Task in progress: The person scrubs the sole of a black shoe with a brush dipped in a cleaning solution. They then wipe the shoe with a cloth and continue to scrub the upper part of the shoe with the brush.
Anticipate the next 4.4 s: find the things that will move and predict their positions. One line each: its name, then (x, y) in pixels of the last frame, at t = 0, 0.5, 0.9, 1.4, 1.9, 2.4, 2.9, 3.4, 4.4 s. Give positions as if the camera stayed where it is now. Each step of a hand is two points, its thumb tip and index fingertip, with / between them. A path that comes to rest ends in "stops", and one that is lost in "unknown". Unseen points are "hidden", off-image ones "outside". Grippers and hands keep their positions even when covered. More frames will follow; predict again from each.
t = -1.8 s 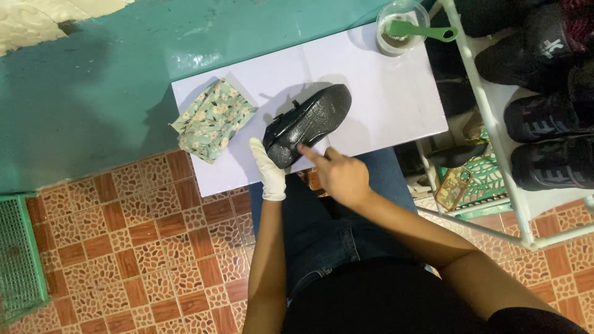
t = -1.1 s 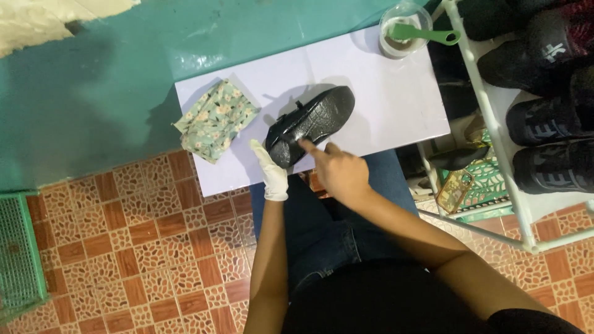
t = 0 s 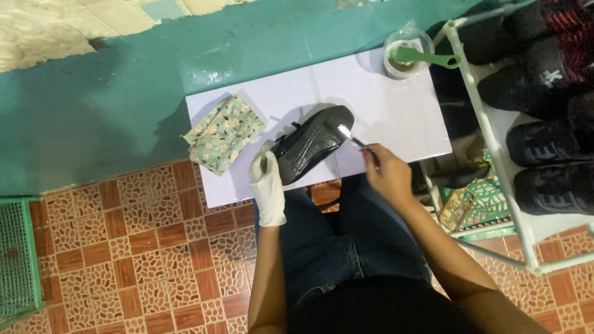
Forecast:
black toothbrush-style brush: (361, 145) (369, 144) (376, 144) (378, 140) (355, 138) (340, 133) stops
green floral cloth: (225, 133) (221, 126) (219, 125) (214, 119) (294, 146) (277, 159) (244, 167) (287, 153) (244, 142)
left hand: (281, 168)/(273, 152) (240, 133)/(236, 118) (238, 118)/(227, 126) (226, 123)/(216, 131) (303, 143)/(293, 140) (304, 178)/(289, 169) (273, 177)/(259, 172) (296, 166)/(290, 179) (263, 147)/(247, 156)
right hand: (364, 154)/(366, 149) (376, 155)/(374, 151) (383, 153)/(378, 150) (384, 149)/(380, 146) (367, 154)/(359, 135) (360, 150)/(345, 137) stops

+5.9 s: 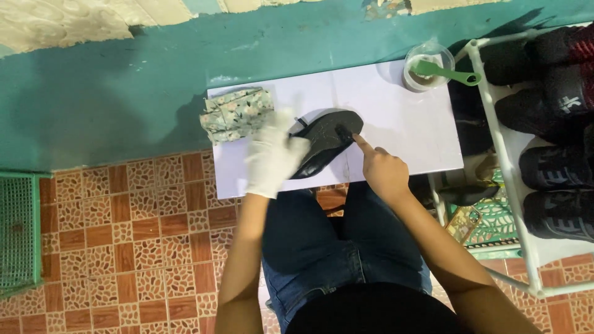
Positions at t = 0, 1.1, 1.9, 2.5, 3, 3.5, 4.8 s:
glossy black shoe: (320, 142) (333, 143) stops
black toothbrush-style brush: (354, 137) (349, 159) (353, 161) (355, 160) (359, 160) (368, 151) (491, 48)
left hand: (303, 141)/(289, 114) (336, 166)/(309, 129) (328, 168)/(312, 134) (329, 171)/(316, 140) (331, 171)/(314, 140) (331, 170)/(314, 136) (341, 167)/(313, 134)
right hand: (372, 156)/(360, 139) (368, 177)/(356, 163) (364, 173)/(354, 163) (366, 174)/(355, 163) (365, 170)/(358, 161) (371, 159)/(365, 150) (500, 65)/(500, 43)

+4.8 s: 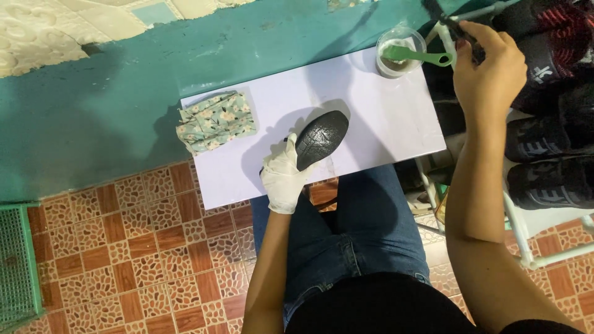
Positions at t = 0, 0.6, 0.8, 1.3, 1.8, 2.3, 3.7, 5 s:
black toothbrush-style brush: (455, 28) (369, 107) (336, 157) (351, 141) (362, 129) (355, 139) (362, 131) (346, 159)
right hand: (466, 44)/(463, 22) (386, 122)/(383, 119) (346, 165)/(335, 158) (358, 152)/(348, 143) (373, 140)/(365, 130) (367, 151)/(358, 141) (373, 142)/(364, 133) (358, 167)/(360, 158)

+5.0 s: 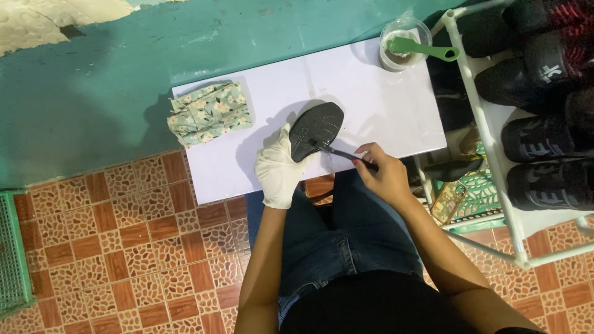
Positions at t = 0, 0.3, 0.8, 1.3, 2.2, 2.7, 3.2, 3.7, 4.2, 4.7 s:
glossy black shoe: (311, 135) (310, 136) (311, 136) (310, 136) (308, 137) (244, 158) (218, 174) (248, 157) (241, 164) (238, 174)
black toothbrush-style brush: (345, 155) (367, 138) (370, 128) (365, 117) (388, 105) (255, 107) (306, 87) (340, 132) (279, 124) (214, 115)
green floral cloth: (210, 112) (210, 112) (210, 112) (210, 112) (210, 112) (203, 116) (271, 106) (333, 117) (276, 145) (211, 101)
left hand: (320, 155)/(285, 124) (322, 157)/(284, 124) (323, 157)/(285, 124) (322, 157)/(285, 123) (316, 159)/(283, 125) (263, 180)/(242, 171) (238, 189)/(215, 182) (264, 176)/(239, 167) (264, 188)/(235, 178) (259, 208)/(219, 179)
right hand: (357, 163)/(359, 154) (374, 146)/(378, 139) (377, 135)/(382, 128) (373, 125)/(376, 115) (369, 120)/(376, 124) (254, 125)/(261, 118) (307, 103)/(315, 99) (340, 147)/(340, 120) (266, 163)/(262, 151) (223, 136)/(214, 103)

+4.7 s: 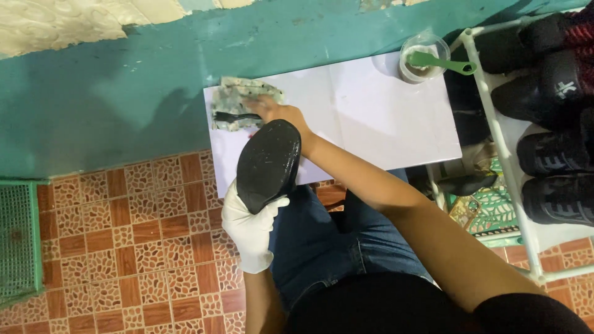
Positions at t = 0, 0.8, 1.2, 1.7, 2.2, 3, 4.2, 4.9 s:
glossy black shoe: (267, 169) (313, 173) (314, 180) (320, 184) (321, 174) (324, 175) (304, 165) (314, 169)
black toothbrush-style brush: (243, 116) (344, 156) (356, 158) (365, 162) (395, 151) (389, 165) (429, 73) (451, 72)
left hand: (285, 202)/(249, 172) (292, 206)/(277, 181) (330, 206)/(313, 175) (337, 210)/(324, 181) (325, 211)/(301, 166) (333, 190)/(302, 155) (319, 190)/(295, 163) (327, 195)/(307, 158)
right hand: (250, 137)/(244, 106) (362, 166)/(346, 159) (371, 172)/(359, 165) (381, 178)/(368, 168) (406, 163)/(396, 151) (405, 175)/(401, 165) (442, 79)/(433, 70) (464, 85)/(463, 81)

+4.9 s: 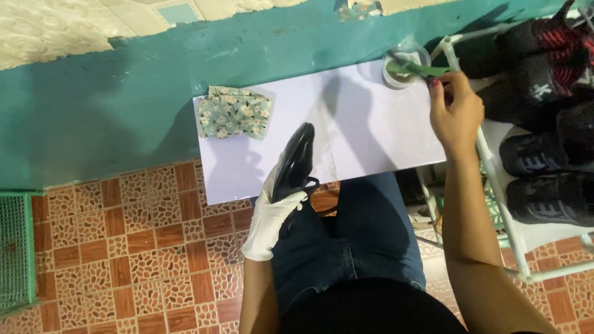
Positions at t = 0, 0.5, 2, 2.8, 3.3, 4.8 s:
glossy black shoe: (294, 171) (306, 172) (306, 185) (311, 185) (315, 193) (324, 204)
black toothbrush-style brush: (425, 77) (369, 142) (361, 144) (351, 163) (344, 185) (379, 178)
left hand: (306, 195)/(288, 161) (320, 190)/(292, 157) (284, 188)/(322, 198) (295, 193)/(298, 183) (336, 221)/(338, 195) (319, 222)/(317, 189)
right hand: (438, 88)/(437, 85) (390, 121)/(394, 145) (390, 135)/(389, 157) (386, 149)/(390, 173) (376, 161)/(383, 185) (402, 147)/(414, 182)

